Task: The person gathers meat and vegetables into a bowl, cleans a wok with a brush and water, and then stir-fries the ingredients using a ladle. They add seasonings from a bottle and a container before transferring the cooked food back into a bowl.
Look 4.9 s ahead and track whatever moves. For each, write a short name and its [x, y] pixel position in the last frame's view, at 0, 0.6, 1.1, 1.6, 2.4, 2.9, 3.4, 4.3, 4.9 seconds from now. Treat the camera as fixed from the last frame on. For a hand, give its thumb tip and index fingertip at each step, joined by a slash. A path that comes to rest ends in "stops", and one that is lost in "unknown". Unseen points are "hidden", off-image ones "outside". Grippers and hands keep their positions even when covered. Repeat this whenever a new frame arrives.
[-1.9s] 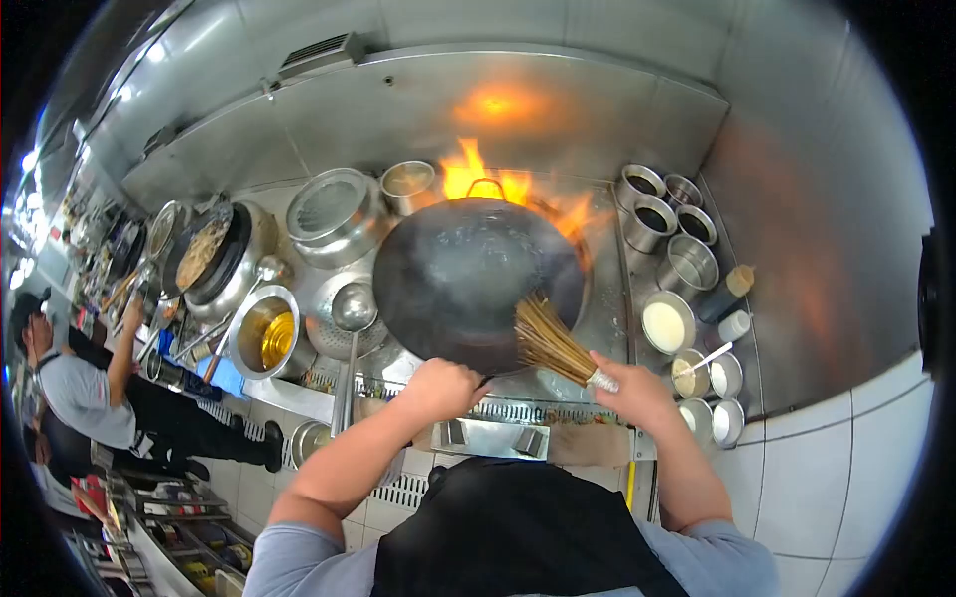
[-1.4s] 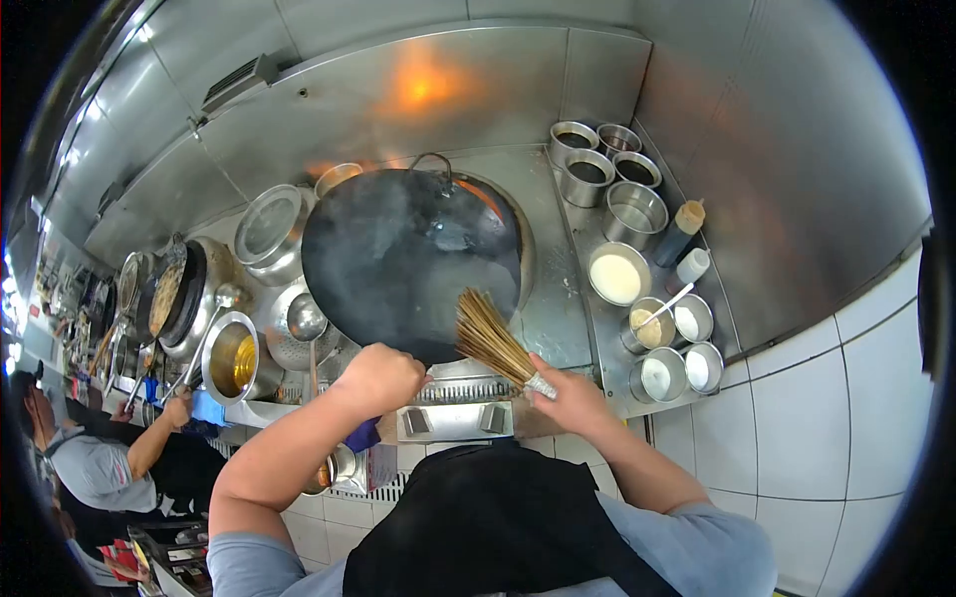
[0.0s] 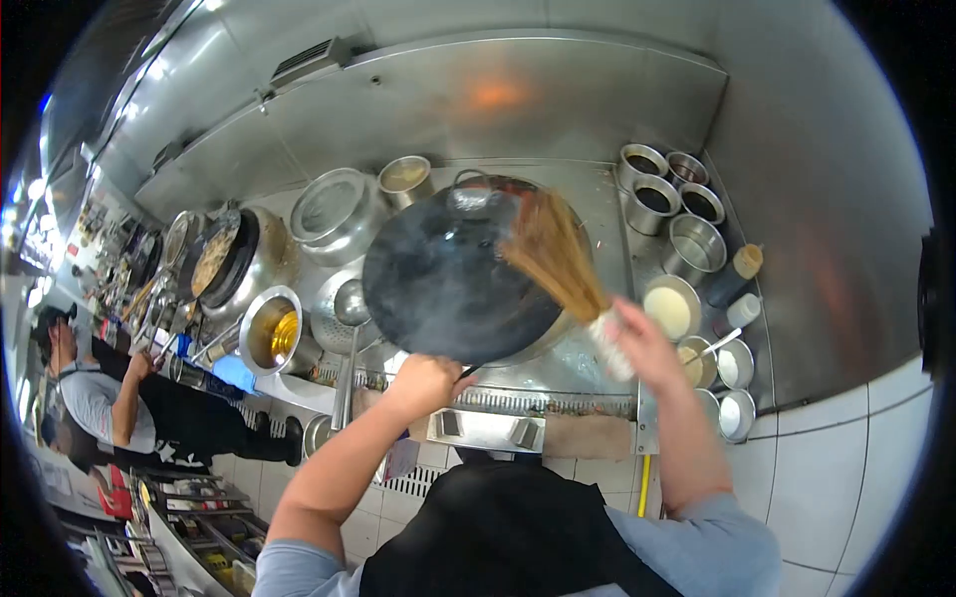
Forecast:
black wok: [466, 275] [476, 254] [475, 256] [473, 258] [471, 256] [472, 252] [470, 261] stops
bamboo wok brush: [568, 276] [495, 195] [475, 221] [488, 239] [554, 204] [550, 177] [591, 380] hidden hidden
left hand: [474, 381]/[447, 379] [492, 345]/[478, 351] [490, 349]/[475, 354] [480, 351]/[475, 352] [465, 371]/[469, 339] [468, 372]/[473, 338] [420, 437]/[419, 417] [377, 596]/[371, 588] outside
right hand: [607, 327]/[604, 304] [494, 231]/[504, 217] [487, 246]/[497, 232] [503, 261]/[511, 243] [571, 219]/[576, 204] [579, 200]/[584, 196] [583, 428]/[600, 390] [348, 449]/[364, 449] [370, 387]/[378, 389]

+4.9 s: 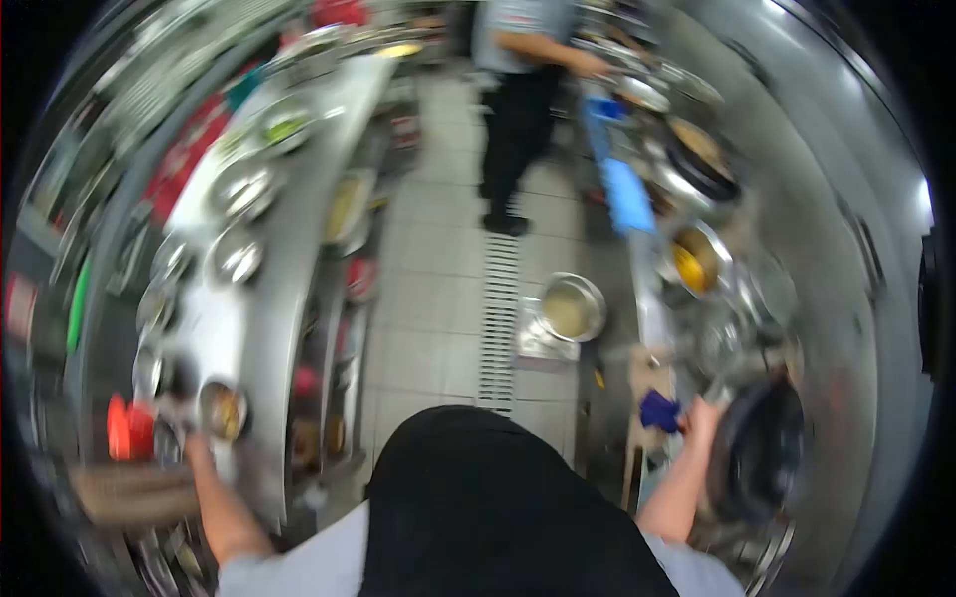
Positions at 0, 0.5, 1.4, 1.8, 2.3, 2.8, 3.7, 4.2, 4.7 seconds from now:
steel ladle with wooden handle: [717, 366] [706, 306] [762, 459] [767, 451] [606, 345] [567, 336] [701, 391] [750, 516] [741, 532]
small steel ingredient bowl: [223, 410] [231, 389] [412, 280] [448, 301] [407, 328] [387, 374] [670, 335] [783, 442] [807, 469]
left hand: [201, 419]/[199, 428] [213, 406]/[217, 407] [370, 281]/[366, 286] [405, 296]/[401, 300] [368, 330]/[362, 335] [339, 373]/[331, 378] [641, 310]/[634, 311] [783, 423]/[782, 415] [798, 455]/[804, 452]
right hand: [694, 397]/[689, 402] [693, 342]/[690, 346] [733, 477]/[729, 477] [715, 497]/[714, 499] [605, 402]/[600, 404] [566, 361]/[566, 367] [705, 504]/[698, 491] [688, 593]/[690, 588] outside

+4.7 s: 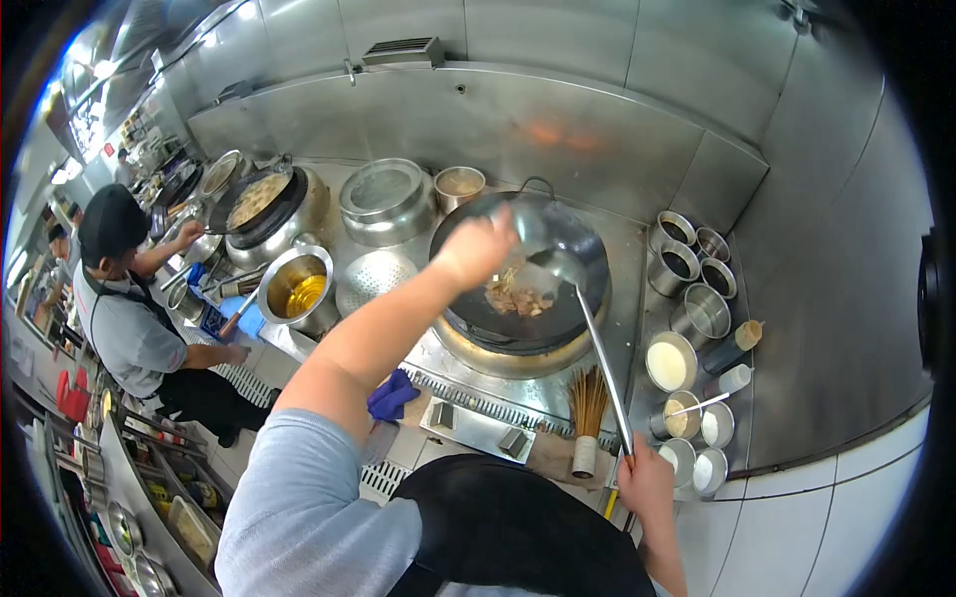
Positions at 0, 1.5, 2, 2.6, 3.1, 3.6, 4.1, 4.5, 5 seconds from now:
steel ladle with wooden handle: [592, 328] [320, 428] [311, 429] [388, 359] [607, 357] [653, 390] [563, 313] [548, 318] [546, 327]
small steel ingredient bowl: [512, 239] outside outside hidden hidden hidden hidden hidden hidden
left hand: [495, 246]/[498, 234] outside [249, 581]/[256, 584] [287, 519]/[292, 523] [356, 494]/[360, 499] [489, 348]/[487, 336] [513, 349]/[494, 350] [516, 351]/[497, 348] [421, 448]/[419, 436]
right hand: [622, 462]/[631, 438] [330, 452]/[331, 455] [324, 458]/[328, 461] [400, 453]/[389, 442] [610, 436]/[603, 434] [647, 511]/[646, 501] [600, 403]/[601, 385] [564, 391]/[574, 371] [722, 379]/[743, 374]

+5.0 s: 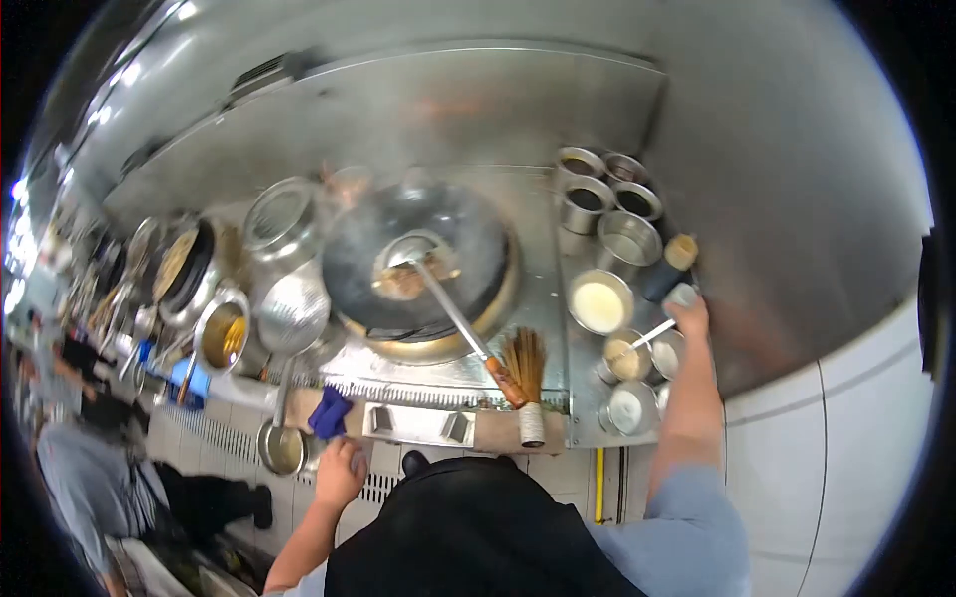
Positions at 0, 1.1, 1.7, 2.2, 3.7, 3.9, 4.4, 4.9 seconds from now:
clear squeeze bottle: [681, 300] [601, 235] [716, 273] [680, 305] hidden hidden hidden hidden
dark sauce squeeze bottle: [669, 266] [669, 266] [669, 266] [669, 266] [576, 229] [582, 233] [620, 252] [668, 248]
left hand: [360, 459]/[354, 448] [362, 526]/[360, 527] [352, 523]/[349, 524] [348, 533]/[345, 536] [373, 564]/[371, 566] [373, 561]/[372, 564] [364, 535]/[361, 537] [361, 537]/[355, 538]
right hand: [667, 307]/[690, 295] [595, 239]/[592, 224] [702, 269]/[718, 252] [682, 288]/[693, 280] [559, 227]/[538, 208] [572, 231]/[551, 211] [601, 258]/[600, 208] [655, 234]/[681, 220]

